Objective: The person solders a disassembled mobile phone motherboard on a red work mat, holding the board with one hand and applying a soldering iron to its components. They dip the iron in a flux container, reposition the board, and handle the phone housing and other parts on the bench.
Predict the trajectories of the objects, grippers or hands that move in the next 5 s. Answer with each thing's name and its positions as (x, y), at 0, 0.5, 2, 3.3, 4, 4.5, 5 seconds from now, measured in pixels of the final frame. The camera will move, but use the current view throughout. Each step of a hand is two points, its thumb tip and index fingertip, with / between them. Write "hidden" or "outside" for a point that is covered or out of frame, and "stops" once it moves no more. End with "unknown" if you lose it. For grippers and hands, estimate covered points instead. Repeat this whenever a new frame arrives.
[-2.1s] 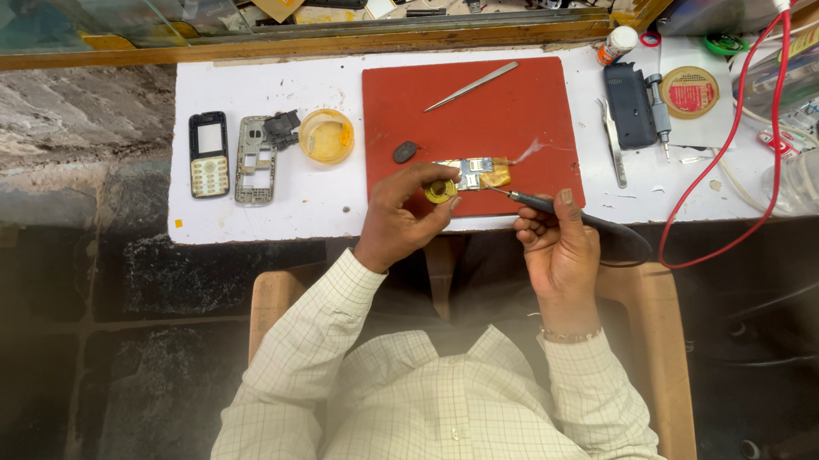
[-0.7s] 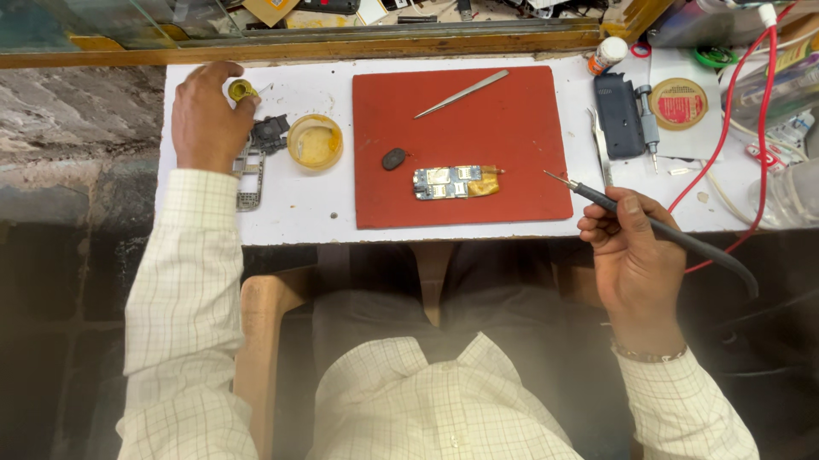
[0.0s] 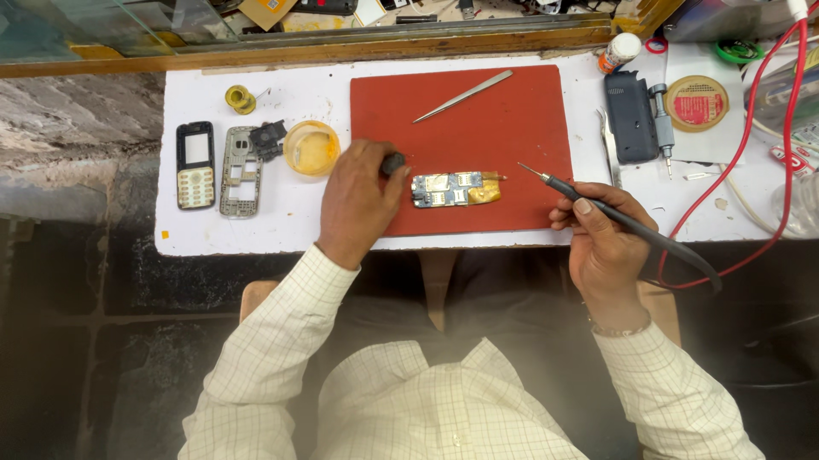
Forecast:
soldering iron with dark handle: (614, 215) (610, 224) (598, 221) (556, 224) (610, 212) (592, 236) (597, 243)
phone motherboard with yellow tape: (456, 189) (456, 189) (456, 189) (472, 177) (446, 190) stops
small black oval speaker: (393, 164) (475, 202) (449, 199) (449, 182) (473, 217) (463, 224) (462, 226)
left hand: (407, 173)/(396, 155) (489, 220)/(478, 187) (459, 215)/(452, 192) (461, 198)/(450, 171) (488, 226)/(469, 211) (483, 235)/(459, 216) (482, 238)/(458, 219)
right hand: (584, 204)/(584, 190) (584, 200)/(577, 183) (539, 208)/(562, 181) (507, 217)/(525, 182) (567, 188)/(566, 160) (555, 218)/(550, 197) (556, 224)/(553, 206)

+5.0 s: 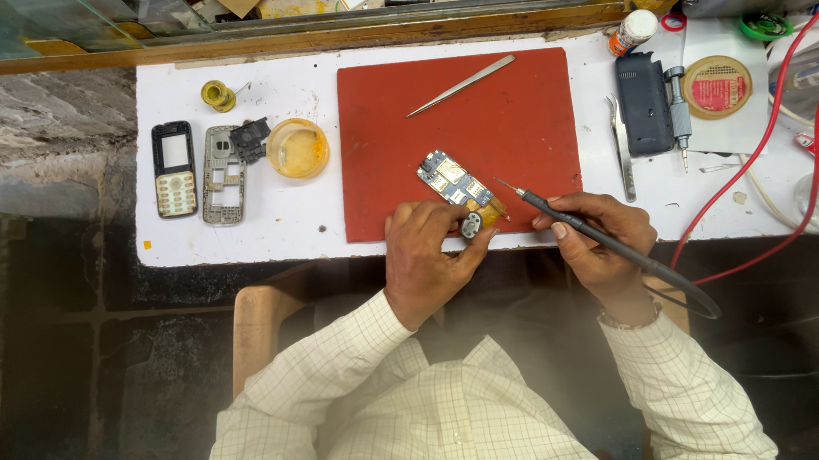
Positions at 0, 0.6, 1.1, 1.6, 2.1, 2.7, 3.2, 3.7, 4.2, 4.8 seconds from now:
soldering iron with dark handle: (596, 235) (590, 238) (561, 274) (529, 275) (445, 284) (502, 279) (501, 280) (492, 294) (492, 303) (488, 285)
phone motherboard with yellow tape: (457, 185) (457, 185) (457, 185) (457, 185) (371, 219) (437, 214) (436, 215) (435, 227) (400, 231) (400, 231)
small black oval speaker: (471, 225) (459, 229) (471, 275) (449, 271) (324, 212) (405, 199) (406, 198) (420, 207) (399, 274) (416, 271)
left hand: (489, 232)/(466, 214) (472, 237)/(459, 217) (469, 282)/(459, 273) (447, 284)/(431, 265) (340, 221)/(321, 201) (416, 206)/(404, 189) (419, 205)/(406, 189) (433, 213)/(420, 194) (414, 285)/(406, 263) (424, 286)/(416, 259)
right hand: (558, 218)/(556, 200) (554, 221)/(548, 202) (509, 262)/(511, 239) (476, 264)/(488, 241) (412, 255)/(416, 247) (467, 253)/(479, 249) (467, 253)/(479, 249) (457, 269)/(468, 266) (459, 279)/(472, 268) (446, 273)/(460, 256)

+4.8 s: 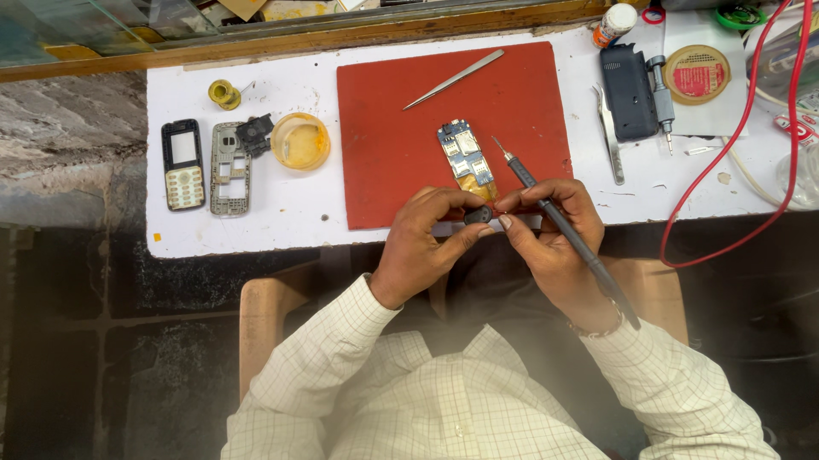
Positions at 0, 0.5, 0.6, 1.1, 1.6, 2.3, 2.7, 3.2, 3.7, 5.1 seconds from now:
soldering iron with dark handle: (566, 227) (568, 226) (569, 226) (568, 230) (573, 226) (576, 230) (576, 226) (569, 225) (560, 225) (481, 222)
small black oval speaker: (477, 216) (479, 217) (477, 217) (479, 218) (473, 221) (481, 226) (484, 226) (470, 221) (452, 206) (361, 177)
left hand: (488, 232)/(477, 202) (488, 233)/(482, 206) (487, 233)/(480, 205) (486, 232)/(480, 208) (488, 232)/(476, 211) (493, 238)/(480, 217) (498, 239)/(482, 218) (484, 231)/(468, 205) (450, 201)/(454, 198) (354, 169)/(357, 164)
right hand: (512, 218)/(531, 195) (514, 215)/(532, 192) (515, 214)/(535, 191) (510, 218)/(526, 195) (515, 219)/(536, 193) (514, 220)/(533, 195) (515, 220)/(535, 194) (512, 219)/(535, 191) (505, 218)/(529, 193) (437, 221)/(465, 196)

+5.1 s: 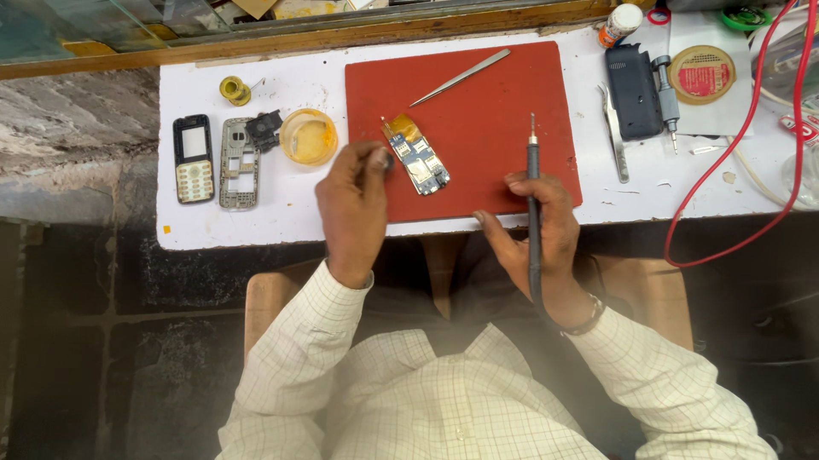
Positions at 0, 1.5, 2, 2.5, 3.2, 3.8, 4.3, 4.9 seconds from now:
soldering iron with dark handle: (534, 215) (558, 99) (544, 104) (531, 116) stops
phone motherboard with yellow tape: (416, 153) (416, 153) (416, 153) (443, 108) stops
small black oval speaker: (386, 161) (414, 101) (414, 89) stops
left hand: (379, 151)/(382, 146) (415, 111)/(422, 88) (415, 95)/(418, 79) (414, 96)/(414, 77) (419, 102)/(421, 76) (419, 96)/(420, 76) (418, 98)/(421, 74) (415, 95)/(419, 65)
right hand: (477, 215)/(515, 183) (533, 84)/(536, 81) (509, 90)/(504, 77) (487, 105)/(492, 89) (476, 107)/(481, 92) stops

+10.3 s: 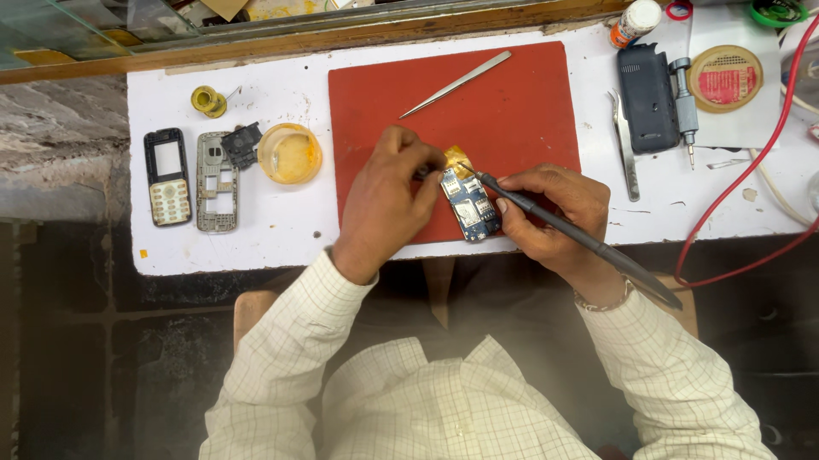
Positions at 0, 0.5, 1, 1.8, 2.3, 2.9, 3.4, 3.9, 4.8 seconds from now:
soldering iron with dark handle: (567, 229) (568, 235) (497, 259) (554, 284) (587, 288) (580, 287) stops
phone motherboard with yellow tape: (467, 195) (467, 198) (470, 203) (499, 227) (528, 231) (525, 230) stops
small black oval speaker: (424, 171) (426, 175) (420, 196) (459, 224) hidden hidden hidden hidden hidden
left hand: (436, 174)/(438, 162) (433, 187)/(432, 154) (433, 196)/(425, 184) (453, 212)/(450, 187) (496, 213)/(506, 182) (490, 214)/(501, 212) (493, 213)/(497, 202) (492, 214)/(494, 190) (493, 220)/(498, 187)
right hand: (502, 197)/(507, 180) (507, 202)/(509, 185) (450, 249)/(482, 219) (505, 247)/(536, 239) (527, 246)/(571, 237) (523, 246)/(567, 238) (523, 246)/(564, 239) stops

